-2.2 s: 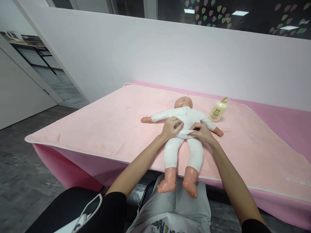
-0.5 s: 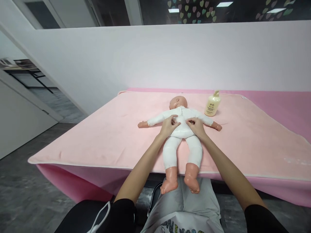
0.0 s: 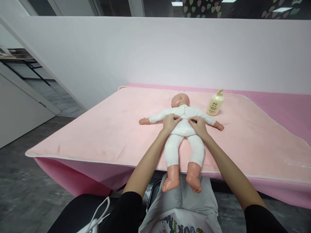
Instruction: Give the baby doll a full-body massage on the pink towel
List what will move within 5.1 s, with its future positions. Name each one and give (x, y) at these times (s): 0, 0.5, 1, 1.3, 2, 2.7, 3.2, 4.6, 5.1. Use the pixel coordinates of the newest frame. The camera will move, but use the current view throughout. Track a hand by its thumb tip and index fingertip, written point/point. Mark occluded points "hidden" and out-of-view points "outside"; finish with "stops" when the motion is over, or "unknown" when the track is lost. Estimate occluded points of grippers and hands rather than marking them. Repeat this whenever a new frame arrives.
left hand: (182, 119)/(181, 118) (181, 118)/(181, 117) (180, 117)/(181, 115) (179, 115)/(178, 107) (178, 112)/(177, 111) (178, 112)/(178, 110) (178, 114)/(176, 110) (175, 112)/(176, 110) (175, 112)/(176, 110)
right hand: (189, 120)/(187, 122) (188, 119)/(185, 116) (187, 117)/(187, 118) (187, 117)/(187, 118) (189, 114)/(188, 109) (188, 113)/(188, 112) (191, 113)/(188, 111) stops

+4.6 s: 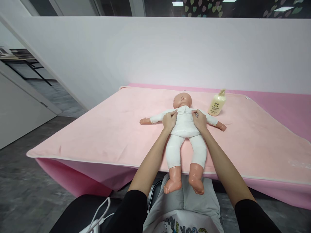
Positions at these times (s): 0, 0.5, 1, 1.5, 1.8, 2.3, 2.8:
left hand: (177, 112)/(177, 110) (177, 112)/(177, 110) (177, 112)/(177, 110) (176, 112)/(177, 110) (174, 112)/(177, 109) (174, 113)/(176, 110) (173, 113)/(171, 119)

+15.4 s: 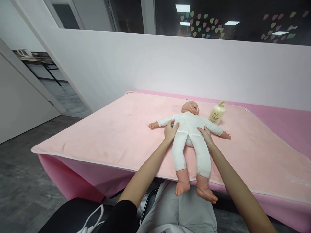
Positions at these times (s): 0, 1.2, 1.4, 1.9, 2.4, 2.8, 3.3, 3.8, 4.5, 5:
right hand: (197, 127)/(198, 125) (198, 127)/(198, 125) (198, 127)/(198, 125) (198, 127)/(198, 125) (198, 127)/(198, 125) (198, 127)/(198, 126) (198, 127)/(198, 125) (197, 127)/(198, 126) (209, 125)/(207, 126) (207, 126)/(206, 127)

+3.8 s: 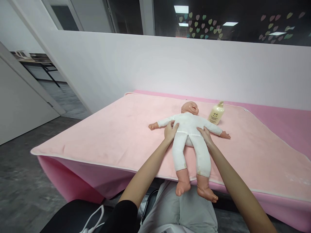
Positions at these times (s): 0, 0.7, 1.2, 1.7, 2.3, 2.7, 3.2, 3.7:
left hand: (178, 124)/(176, 121) (178, 123)/(176, 122) (175, 124)/(177, 121) (175, 125)/(178, 123) (189, 107)/(190, 105) (189, 107)/(191, 106) (187, 108)/(188, 107) (184, 105)/(185, 103)
right hand: (197, 127)/(198, 126) (208, 125)/(207, 126) (207, 126)/(205, 127) (202, 127)/(201, 129) (199, 128)/(199, 127) (201, 128)/(199, 127) (197, 108)/(196, 108) (192, 104)/(191, 103)

